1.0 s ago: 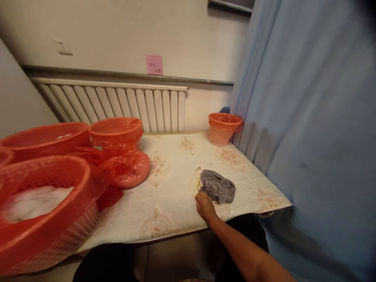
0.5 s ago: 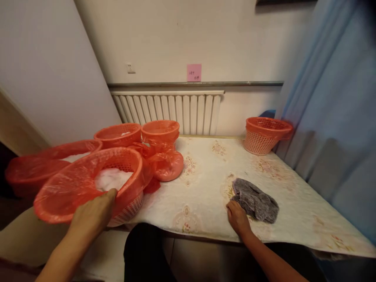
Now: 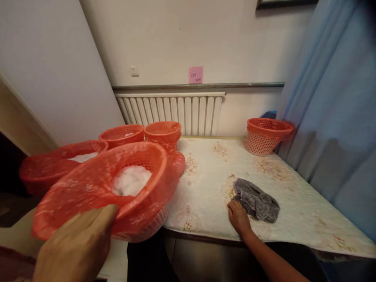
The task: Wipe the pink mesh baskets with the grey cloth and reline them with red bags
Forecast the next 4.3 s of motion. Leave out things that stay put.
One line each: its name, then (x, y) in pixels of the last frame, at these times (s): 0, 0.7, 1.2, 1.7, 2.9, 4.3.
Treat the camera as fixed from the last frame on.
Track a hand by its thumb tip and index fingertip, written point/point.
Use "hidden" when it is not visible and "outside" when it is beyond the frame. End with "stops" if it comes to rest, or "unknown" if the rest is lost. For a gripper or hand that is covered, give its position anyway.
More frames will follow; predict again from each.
pink mesh basket: (120, 196) (210, 187) (208, 189) (209, 189) (207, 193) (207, 193)
red bag with white contents: (112, 186) (209, 182) (209, 179) (211, 179) (207, 177) (208, 174)
left hand: (100, 225)/(110, 223) (208, 205)/(212, 201) (183, 191)/(181, 190) (178, 189)/(176, 186) (166, 179)/(164, 174) (166, 155)/(168, 157)
right hand: (230, 209)/(227, 210) (253, 186)/(242, 183) (253, 180)/(252, 172) (253, 177)/(252, 168) (247, 172)/(249, 168) (233, 168)/(234, 165)

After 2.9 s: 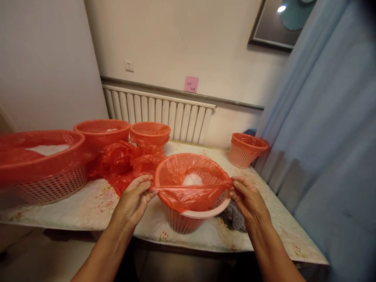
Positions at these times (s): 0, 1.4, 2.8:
red bag with white contents: (192, 184) (192, 181) (192, 173)
left hand: (150, 183)/(148, 177) (153, 157)/(155, 159) (142, 149)/(140, 146)
right hand: (231, 182)/(232, 178) (218, 177)/(219, 174) (246, 154)/(244, 151)

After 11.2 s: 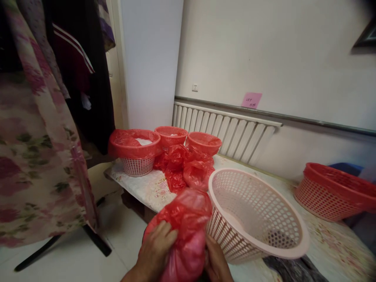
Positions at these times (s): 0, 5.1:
red bag with white contents: (182, 231) (155, 179)
left hand: (174, 236)/(174, 245) (193, 193)/(200, 183)

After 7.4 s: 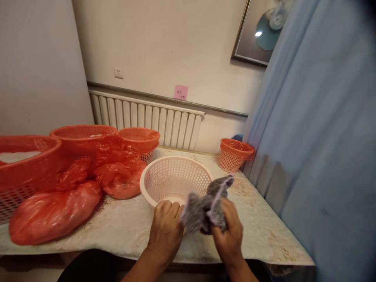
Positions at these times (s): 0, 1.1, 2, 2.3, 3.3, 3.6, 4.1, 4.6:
pink mesh basket: (175, 186) (173, 191) (175, 189) (180, 192) (175, 192) (176, 192) (176, 193) (174, 195)
grey cloth: (207, 208) (186, 169) (135, 191) (141, 193) (191, 176) (196, 187) (159, 192) (178, 181)
left hand: (184, 214)/(186, 218) (183, 214)/(185, 220) (187, 218)/(182, 223) (189, 221)/(184, 227) (186, 216)/(182, 220) (186, 217)/(182, 220) (185, 219)/(181, 222) (185, 224)/(180, 227)
right hand: (213, 214)/(212, 203) (191, 163)/(187, 162) (152, 194)/(133, 199) (162, 202)/(143, 203) (193, 171)/(193, 173) (195, 193)/(195, 193) (155, 184)/(155, 187) unknown

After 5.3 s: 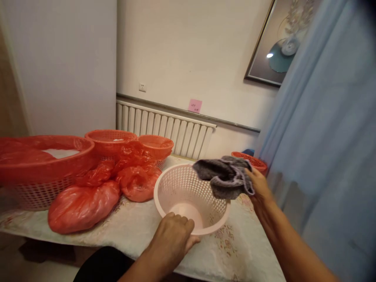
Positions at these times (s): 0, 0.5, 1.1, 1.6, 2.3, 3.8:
pink mesh basket: (190, 201) (188, 203) (192, 218) (210, 226) (211, 231) (223, 246)
grey cloth: (226, 176) (247, 217) (236, 214) (258, 221) (236, 211) hidden
left hand: (196, 236)/(190, 233) (185, 198)/(184, 208) (228, 256)/(228, 243) (172, 203)/(172, 199) (180, 196)/(179, 185) (188, 211)/(188, 194)
right hand: (241, 168)/(239, 164) (261, 207)/(260, 207) (231, 210)/(235, 195) (250, 212)/(249, 204) (242, 211)/(237, 204) unknown

